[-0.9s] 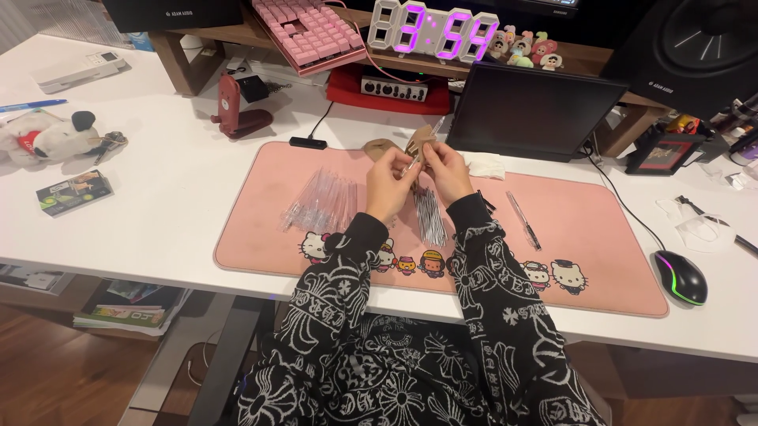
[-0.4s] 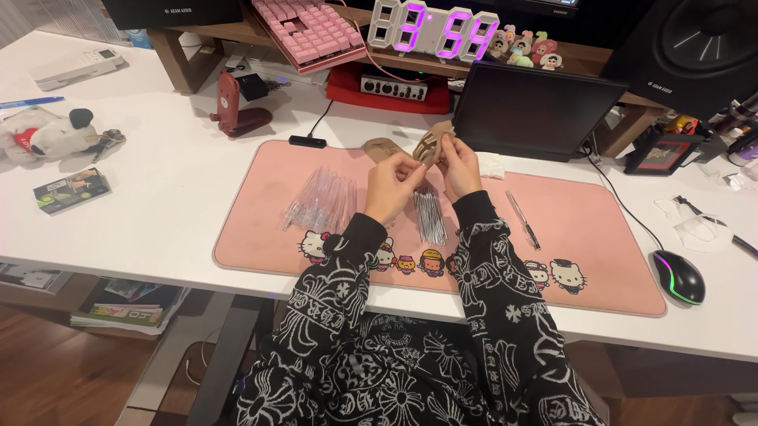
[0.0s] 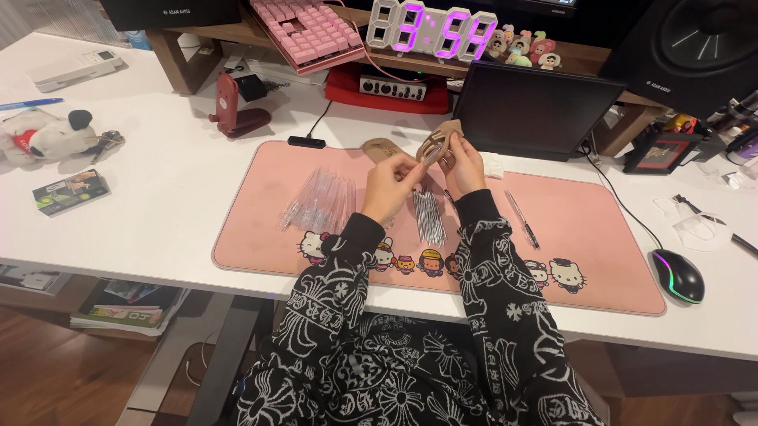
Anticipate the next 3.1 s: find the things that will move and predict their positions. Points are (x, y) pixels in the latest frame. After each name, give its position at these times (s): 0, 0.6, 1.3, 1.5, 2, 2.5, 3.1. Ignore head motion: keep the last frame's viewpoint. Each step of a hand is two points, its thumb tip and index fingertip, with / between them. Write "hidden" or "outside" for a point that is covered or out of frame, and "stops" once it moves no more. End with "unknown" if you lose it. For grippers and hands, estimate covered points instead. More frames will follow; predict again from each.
brown paper pouch: (438, 142) (440, 140) (438, 142) (435, 144) (424, 147) (422, 142) (438, 143)
clear plastic pen barrel: (428, 155) (426, 155) (418, 153) (409, 145) (398, 149) (402, 145) (408, 141)
left hand: (428, 168)/(425, 167) (419, 160)/(419, 161) (404, 149)/(415, 160) (393, 138)/(398, 145) (386, 142)/(392, 146) (420, 166)/(422, 174) (405, 153)/(409, 158)
right hand: (452, 132)/(445, 133) (457, 130)/(451, 130) (453, 132)/(446, 133) (440, 134)/(436, 139) (425, 141)/(423, 143) (422, 144)/(417, 143) (450, 132)/(447, 130)

